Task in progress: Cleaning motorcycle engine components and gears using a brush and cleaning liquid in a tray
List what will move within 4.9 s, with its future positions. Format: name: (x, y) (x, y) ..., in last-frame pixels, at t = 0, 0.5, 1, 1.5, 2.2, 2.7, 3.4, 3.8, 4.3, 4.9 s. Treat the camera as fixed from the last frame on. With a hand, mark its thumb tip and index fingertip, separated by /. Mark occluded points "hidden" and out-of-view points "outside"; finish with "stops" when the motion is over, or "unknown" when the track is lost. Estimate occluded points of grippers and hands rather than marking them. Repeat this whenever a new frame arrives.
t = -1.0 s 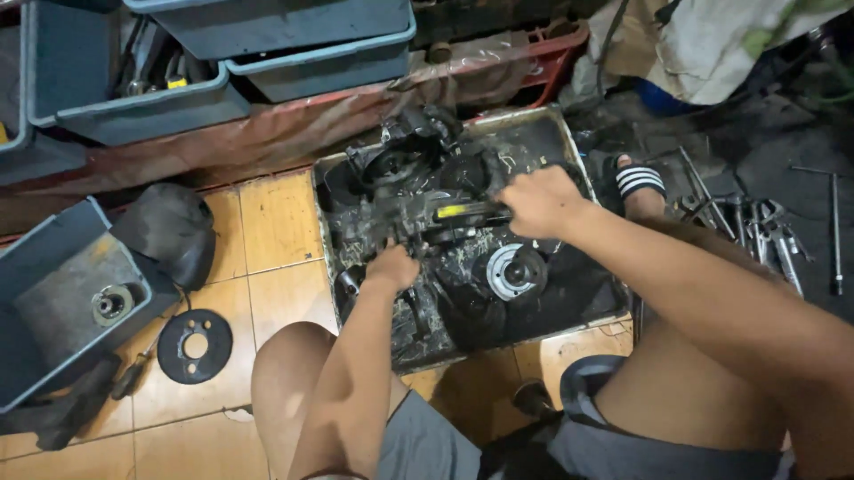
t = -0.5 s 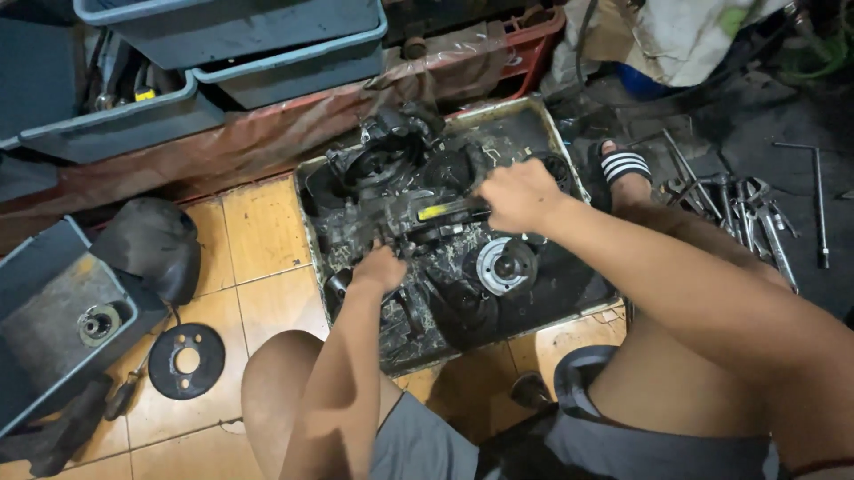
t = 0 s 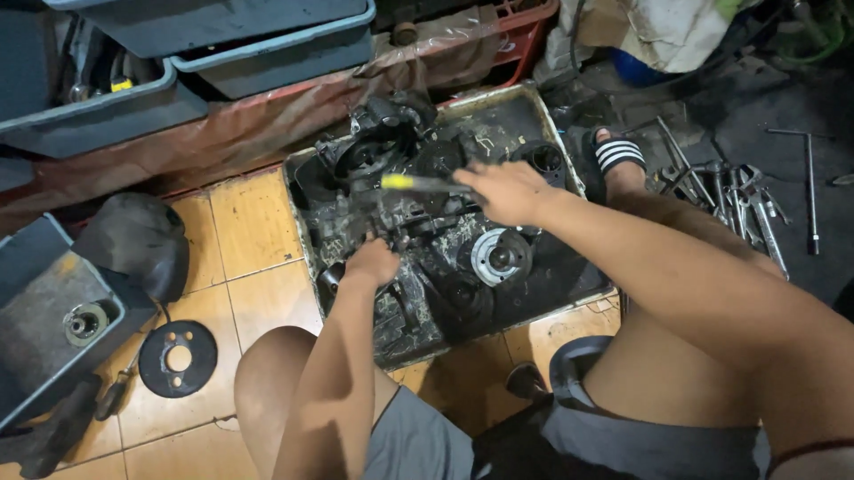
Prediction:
wire brush with yellow tip: (438, 187) (467, 169) (507, 170) (533, 146) (521, 130) (499, 117) (438, 175) (452, 167) (460, 142) (441, 170)
round metal flywheel: (500, 256) (500, 256) (500, 256) (506, 260) (490, 254) (467, 272) (424, 281) (428, 280) (424, 253) (438, 276)
left hand: (395, 255)/(382, 247) (465, 281)/(457, 280) (507, 262)/(490, 256) (486, 260)/(477, 252) (468, 262)/(460, 255) (458, 291)/(429, 270) (439, 285)/(411, 285) (425, 283)/(407, 283) (385, 290)/(385, 297) (430, 278)/(399, 260)
right hand: (485, 199)/(449, 173) (516, 171)/(480, 156) (557, 176)/(522, 160) (588, 160)/(554, 142) (582, 147)/(540, 124) (507, 195)/(504, 167) (440, 272)/(432, 237) (452, 271)/(449, 235) (446, 245)/(450, 206) (452, 277)/(446, 234)

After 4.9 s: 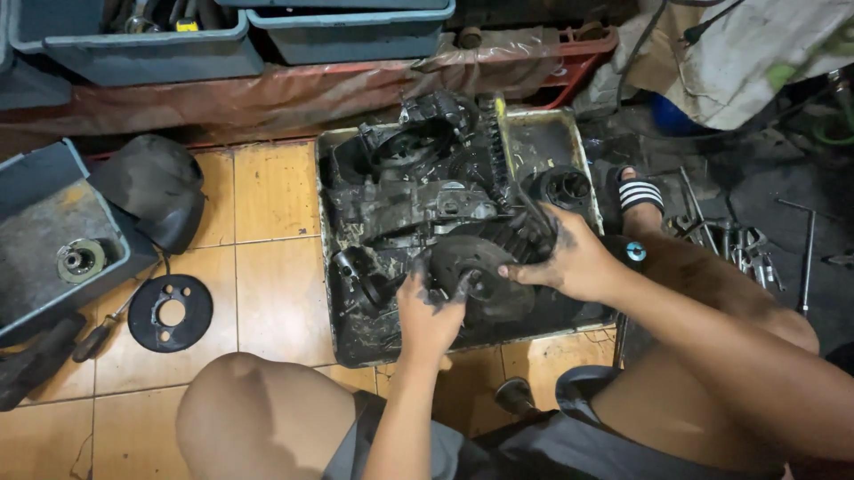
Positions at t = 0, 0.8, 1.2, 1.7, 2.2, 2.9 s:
wire brush with yellow tip: (511, 173) (567, 133) (518, 167) (521, 163) (530, 156) (523, 168)
round metal flywheel: (480, 275) (499, 242) (484, 272) stops
left hand: (471, 275)/(441, 253) (443, 262)/(417, 255) (481, 267)/(433, 238) (468, 272)/(441, 245) (474, 272)/(451, 252) (490, 275)/(448, 243)
right hand: (500, 277)/(503, 235) (525, 235)/(539, 201) (504, 279)/(510, 238) (506, 265)/(509, 223) (514, 254)/(518, 217) (513, 263)/(517, 227)

